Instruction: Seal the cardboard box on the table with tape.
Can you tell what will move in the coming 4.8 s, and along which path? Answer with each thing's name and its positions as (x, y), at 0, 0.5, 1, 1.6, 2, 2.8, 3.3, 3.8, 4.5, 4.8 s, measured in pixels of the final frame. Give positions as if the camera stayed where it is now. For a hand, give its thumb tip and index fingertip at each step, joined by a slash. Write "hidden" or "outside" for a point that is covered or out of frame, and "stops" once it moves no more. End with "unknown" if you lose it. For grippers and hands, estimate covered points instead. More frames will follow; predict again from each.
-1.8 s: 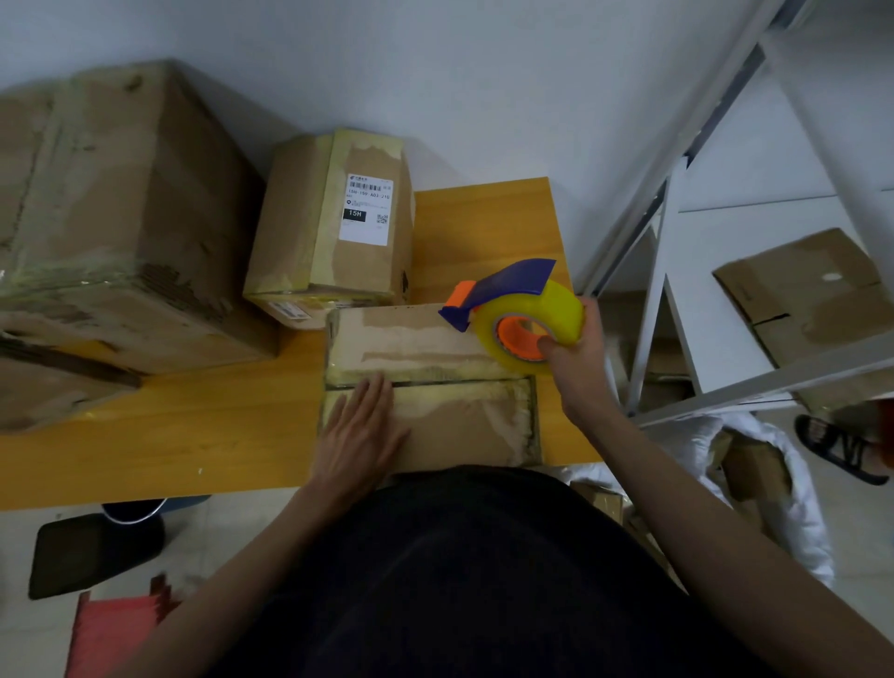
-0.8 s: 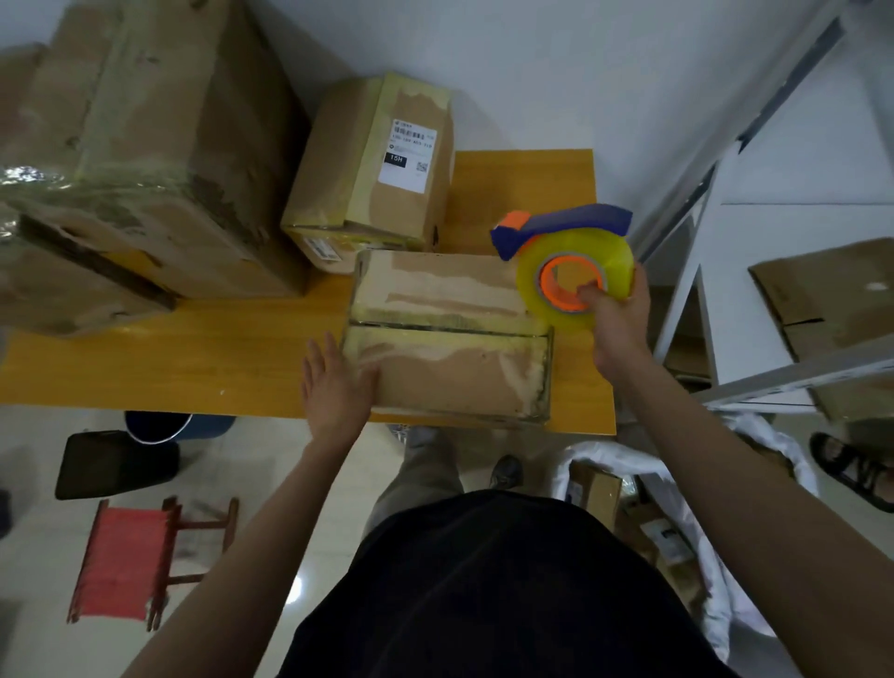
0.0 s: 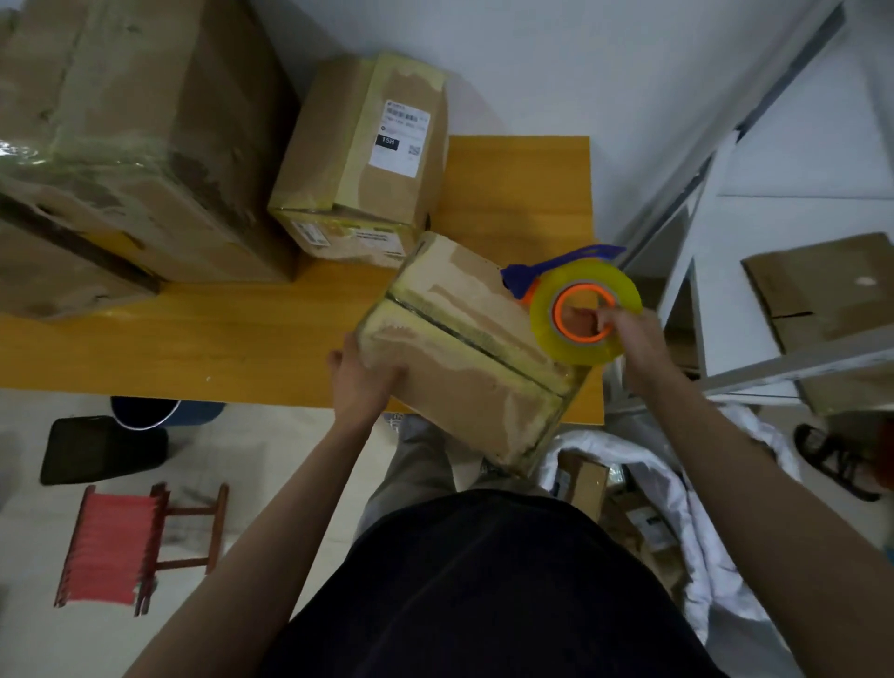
small taped cardboard box: (472, 350) (508, 360) (509, 360) (492, 362) stops
blue and orange tape dispenser with yellow roll: (577, 305) (654, 359) (624, 323) (585, 284) (557, 275) (536, 286) (518, 285) (528, 223) (507, 219) (498, 219)
left hand: (402, 364)/(353, 337) (442, 355)/(390, 306) (445, 302)/(440, 251) (483, 220)/(493, 243) (486, 222)/(480, 239) (478, 234)/(474, 239) (469, 234)/(469, 234) (452, 196)/(458, 193) (445, 223)/(443, 227) (450, 231)/(445, 236)
right hand: (594, 320)/(594, 314) (660, 380)/(660, 370) (622, 351)/(621, 333) (596, 303)/(631, 265) (569, 294)/(600, 257) (534, 342)/(559, 277) (510, 338)/(537, 271) (537, 266)/(561, 204) (514, 248)/(513, 193) (504, 242)/(503, 181)

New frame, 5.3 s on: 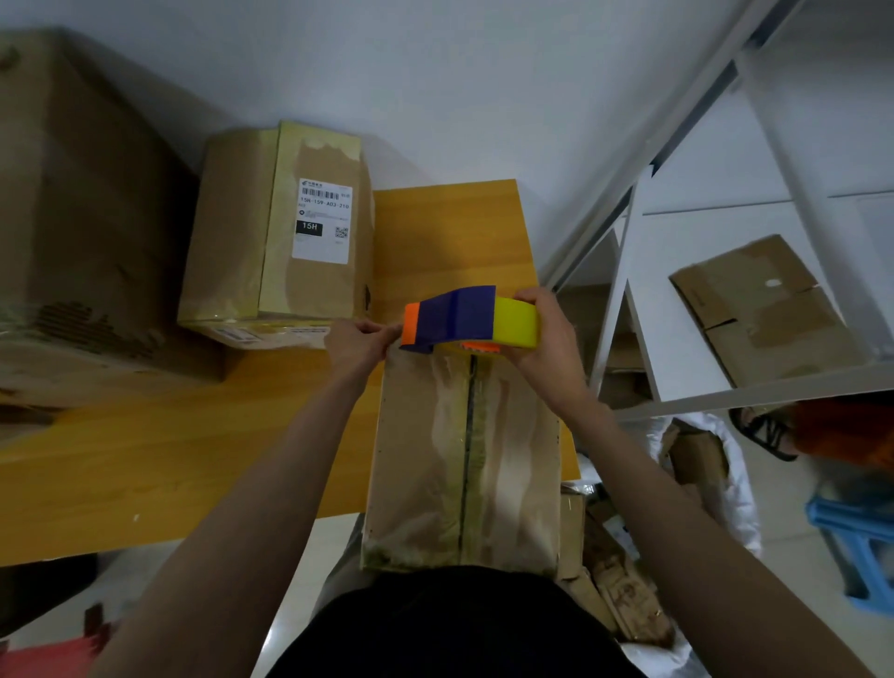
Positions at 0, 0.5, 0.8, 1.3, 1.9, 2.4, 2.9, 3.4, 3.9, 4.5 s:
small taped cardboard box: (467, 454) (467, 454) (467, 454) (467, 454) (473, 450) (471, 449) (435, 447) (429, 451) (426, 446) (418, 433)
blue and orange tape dispenser with yellow roll: (471, 322) (477, 316) (485, 322) (559, 324) (550, 327) (556, 322) (561, 347) (573, 394) (599, 427) (609, 419)
left hand: (403, 322)/(393, 333) (401, 320)/(395, 334) (406, 323)/(400, 333) (404, 323)/(398, 337) (448, 357)/(439, 317) (477, 372)/(458, 324) (483, 367)/(471, 310) (493, 407)/(481, 322) (499, 405)/(486, 317) (549, 461)/(527, 355)
right hand: (489, 339)/(510, 302) (502, 328)/(515, 296) (509, 335)/(527, 298) (570, 335)/(608, 297) (554, 340)/(591, 299) (573, 342)/(596, 309) (567, 373)/(588, 343) (581, 418)/(618, 391) (606, 447)/(646, 424) (611, 440)/(654, 421)

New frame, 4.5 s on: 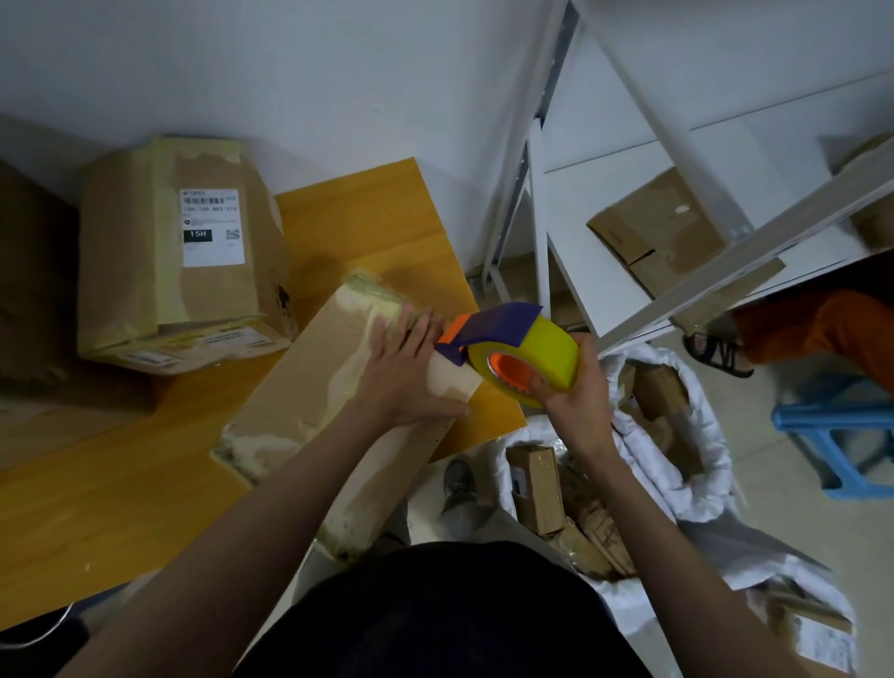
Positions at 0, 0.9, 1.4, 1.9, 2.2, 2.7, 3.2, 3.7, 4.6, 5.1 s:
small taped cardboard box: (346, 412) (364, 401) (368, 403) (364, 402) (368, 401) (365, 411) (354, 419) (353, 419) (353, 402) (349, 400)
blue and orange tape dispenser with yellow roll: (513, 352) (559, 366) (591, 383) (552, 369) (592, 406) (592, 382) (574, 363) (559, 352) (529, 321) (523, 311)
left hand: (471, 407)/(436, 314) (481, 385)/(466, 325) (480, 380)/(464, 324) (478, 379)/(463, 323) (486, 376)/(464, 325) (486, 391)/(472, 363) (479, 402)/(475, 419) (425, 349)/(430, 348) (380, 304)/(392, 294) (382, 297)/(378, 286)
right hand: (518, 371)/(553, 343) (564, 385)/(598, 351) (592, 400)/(635, 365) (570, 393)/(576, 345) (594, 428)/(612, 384) (594, 391)/(624, 358) (584, 388)/(617, 343) (570, 378)/(603, 332) (533, 338)/(571, 295) (529, 325)/(567, 287)

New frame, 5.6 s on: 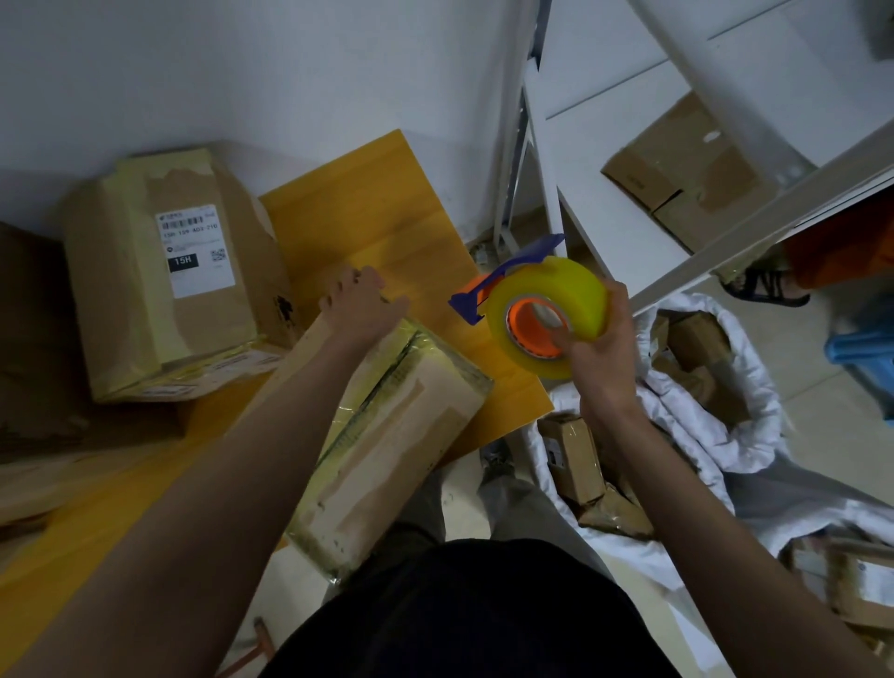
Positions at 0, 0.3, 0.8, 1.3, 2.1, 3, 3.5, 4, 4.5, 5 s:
small taped cardboard box: (360, 426) (352, 417) (353, 412) (369, 406) (372, 413) (425, 414) (422, 400) (414, 404) (401, 425) (401, 432)
blue and orange tape dispenser with yellow roll: (538, 309) (556, 311) (573, 313) (561, 323) (403, 319) (520, 369) (510, 382) (470, 381) (462, 358) (418, 359)
left hand: (402, 299)/(383, 288) (454, 333)/(441, 323) (492, 383)/(486, 384) (529, 424)/(513, 427) (444, 475)/(404, 460) (404, 491)/(368, 494) (355, 445)/(302, 411) (335, 435)/(290, 383) (315, 377)/(317, 365) (285, 359)/(321, 360)
right hand: (545, 319)/(585, 275) (563, 317)/(608, 279) (577, 316)/(626, 281) (565, 325)/(608, 289) (434, 329)/(432, 305) (537, 368)/(535, 344) (535, 393)/(531, 389) (491, 401)/(492, 383) (482, 378)/(470, 358) (447, 378)/(449, 316)

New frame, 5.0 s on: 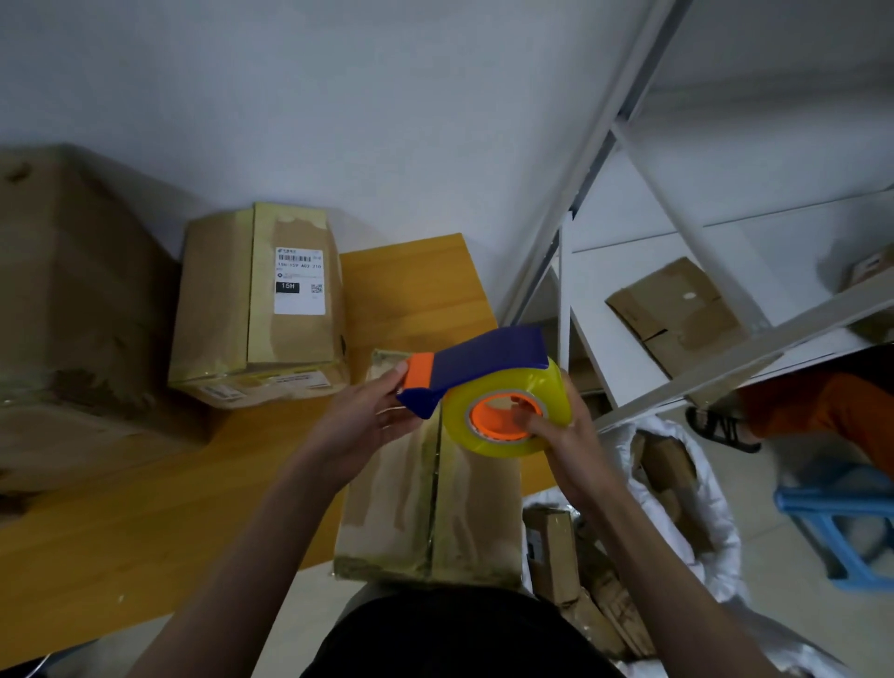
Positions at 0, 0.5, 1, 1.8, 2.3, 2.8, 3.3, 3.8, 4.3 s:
blue and orange tape dispenser with yellow roll: (494, 394) (498, 400) (496, 406) (494, 362) (454, 337) (448, 331) (462, 324) (467, 325) (475, 337)
left hand: (405, 368)/(425, 377) (408, 355)/(427, 367) (421, 386)/(426, 378) (371, 335)/(366, 333) (379, 343)/(372, 344) (381, 345)/(372, 350) (382, 346)/(350, 330) (416, 375)/(395, 340) (425, 387)/(399, 344)
right hand: (517, 413)/(524, 366) (519, 420)/(522, 365) (515, 437)/(520, 384) (509, 397)/(525, 341) (462, 357)/(475, 320) (450, 347)/(462, 310) (475, 343)/(491, 305) (485, 346)/(493, 305) (497, 359)/(503, 322)

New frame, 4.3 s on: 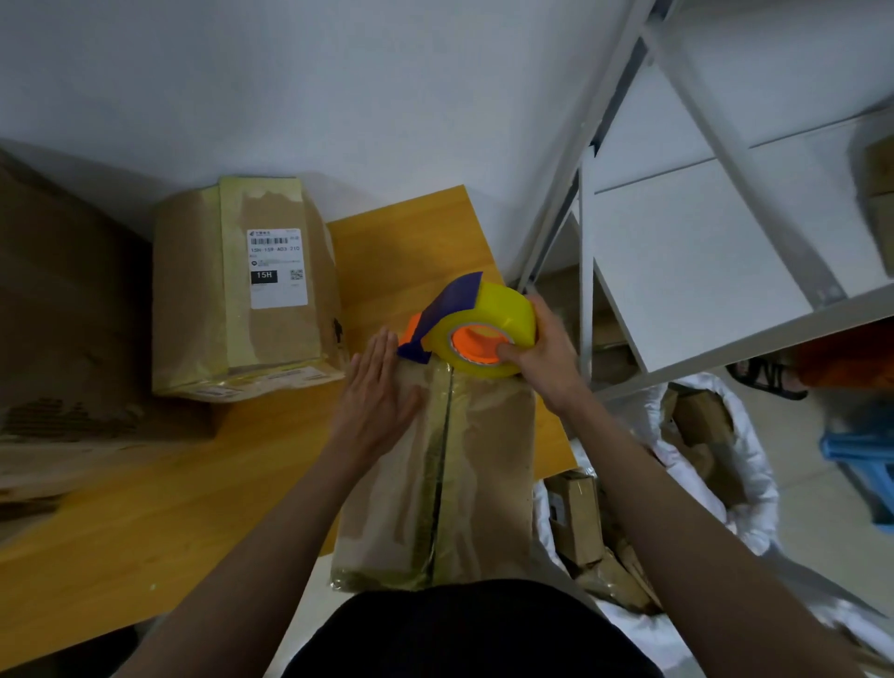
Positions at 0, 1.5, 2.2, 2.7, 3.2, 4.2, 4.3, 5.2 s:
blue and orange tape dispenser with yellow roll: (472, 326) (565, 355) (556, 373) (572, 380) (615, 399) (649, 412) (662, 412) (625, 404)
left hand: (421, 383)/(390, 335) (447, 386)/(439, 335) (473, 414)/(460, 357) (477, 420)/(458, 361) (490, 424)/(472, 365) (546, 456)/(518, 380) (546, 455)/(518, 379) (546, 450)/(532, 380)
right hand: (499, 350)/(505, 307) (585, 375)/(603, 330) (571, 384)/(593, 350) (589, 400)/(612, 355) (636, 420)/(663, 372) (666, 430)/(695, 389) (680, 432)/(708, 390) (641, 424)/(652, 380)

